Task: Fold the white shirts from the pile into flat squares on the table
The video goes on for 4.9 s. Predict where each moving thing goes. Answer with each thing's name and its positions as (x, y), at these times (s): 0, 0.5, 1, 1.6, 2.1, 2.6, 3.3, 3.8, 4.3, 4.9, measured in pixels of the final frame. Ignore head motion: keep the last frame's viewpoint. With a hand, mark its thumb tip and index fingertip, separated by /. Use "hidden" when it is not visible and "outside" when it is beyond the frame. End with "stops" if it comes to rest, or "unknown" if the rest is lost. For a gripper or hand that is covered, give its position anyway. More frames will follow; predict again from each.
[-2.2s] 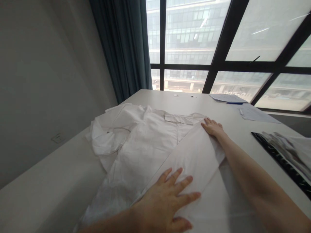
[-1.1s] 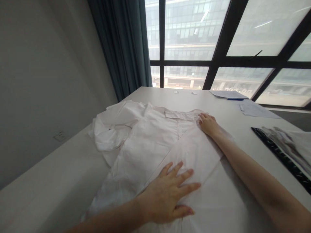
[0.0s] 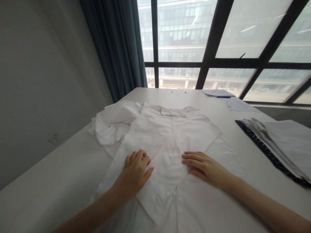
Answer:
left hand: (150, 166)/(150, 165) (153, 172)/(158, 166) (159, 185)/(168, 175) (162, 187)/(169, 176) (161, 188)/(169, 182) (160, 191)/(172, 177) (163, 208)/(178, 188) (164, 211)/(177, 189) (163, 214)/(177, 190) (163, 209)/(177, 190)
right hand: (189, 172)/(181, 165) (193, 173)/(184, 171) (188, 162)/(183, 162) (175, 157)/(173, 156) (177, 155)/(176, 157) (181, 153)/(176, 155) (176, 161)/(166, 154) (178, 150)/(174, 137) (185, 128)/(183, 122) (190, 118)/(192, 114)

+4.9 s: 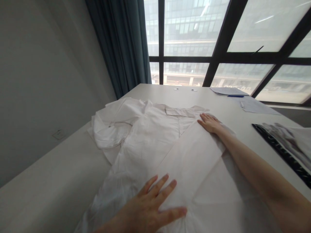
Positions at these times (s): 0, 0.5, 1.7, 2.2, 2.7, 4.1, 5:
white long-sleeved shirt: (173, 160) (172, 161) (175, 173) (176, 176) (176, 176) stops
left hand: outside/(186, 212) outside/(185, 211) (160, 232)/(171, 216) (159, 184)/(158, 185) (160, 186)/(158, 169) (154, 177)/(152, 177) (150, 175)/(149, 176)
right hand: (198, 120)/(200, 115) (205, 115)/(206, 112) (193, 205)/(183, 195) (195, 211)/(178, 200) (194, 207)/(178, 187) (201, 219)/(186, 226) (191, 219)/(187, 218)

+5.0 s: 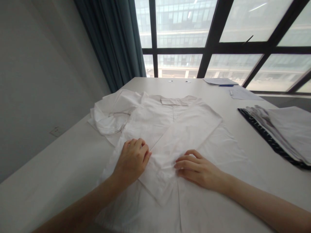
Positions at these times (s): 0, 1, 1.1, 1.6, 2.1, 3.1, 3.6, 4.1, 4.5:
left hand: (149, 151)/(148, 153) (161, 191)/(167, 177) (160, 190)/(167, 177) (148, 174)/(168, 164) (157, 162)/(162, 164) (152, 156)/(147, 158) (164, 180)/(173, 166) (170, 204)/(183, 179) (170, 207)/(183, 179)
right hand: (181, 175)/(179, 176) (181, 174)/(179, 175) (181, 174)/(179, 175) (182, 172)/(180, 174) (184, 170)/(182, 174) (183, 169)/(177, 169) (185, 160)/(176, 156) (183, 153)/(173, 143) (186, 131)/(181, 124)

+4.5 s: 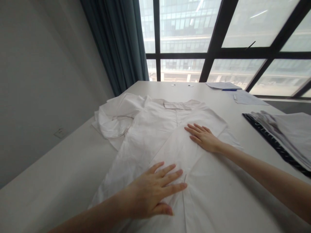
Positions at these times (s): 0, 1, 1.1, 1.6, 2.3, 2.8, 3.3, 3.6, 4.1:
left hand: (174, 218)/(188, 187) (174, 214)/(186, 186) (173, 209)/(187, 186) (174, 207)/(186, 186) (168, 187)/(176, 165) (169, 192)/(178, 168) (169, 197)/(177, 169) (172, 199)/(177, 169) (167, 195)/(178, 169)
right hand: (190, 136)/(185, 128) (194, 113)/(195, 109) (194, 112)/(195, 108) (197, 108)/(198, 105) (177, 143)/(175, 131) (184, 122)/(186, 115) (193, 109)/(197, 106) (195, 107)/(198, 105) (187, 124)/(184, 118)

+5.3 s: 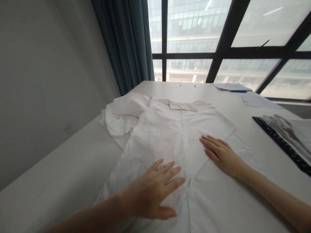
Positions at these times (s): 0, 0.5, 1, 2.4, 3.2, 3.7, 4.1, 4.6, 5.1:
left hand: (177, 217)/(184, 182) (162, 165)/(165, 161) (176, 190)/(180, 170) (177, 197)/(179, 171) (175, 191)/(179, 168) (177, 196)/(180, 176) (175, 198)/(182, 173) (174, 207)/(187, 179) unknown
right hand: (205, 150)/(199, 140) (203, 161)/(192, 154) (196, 173)/(184, 161) (194, 156)/(188, 141) (192, 163)/(182, 155) (194, 152)/(188, 145) (195, 153)/(186, 143) (192, 137)/(188, 128) (194, 118)/(195, 113)

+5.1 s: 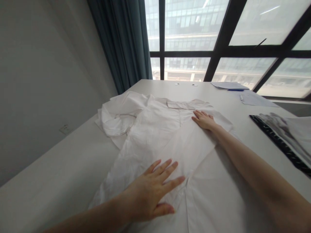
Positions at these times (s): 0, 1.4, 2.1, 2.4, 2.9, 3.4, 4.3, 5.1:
right hand: (192, 117)/(193, 112) (201, 107)/(202, 106) (200, 152)/(191, 141) (221, 134)/(218, 127) (214, 154)/(204, 142) (189, 177)/(183, 173) (193, 171)/(184, 158) (193, 176)/(184, 153)

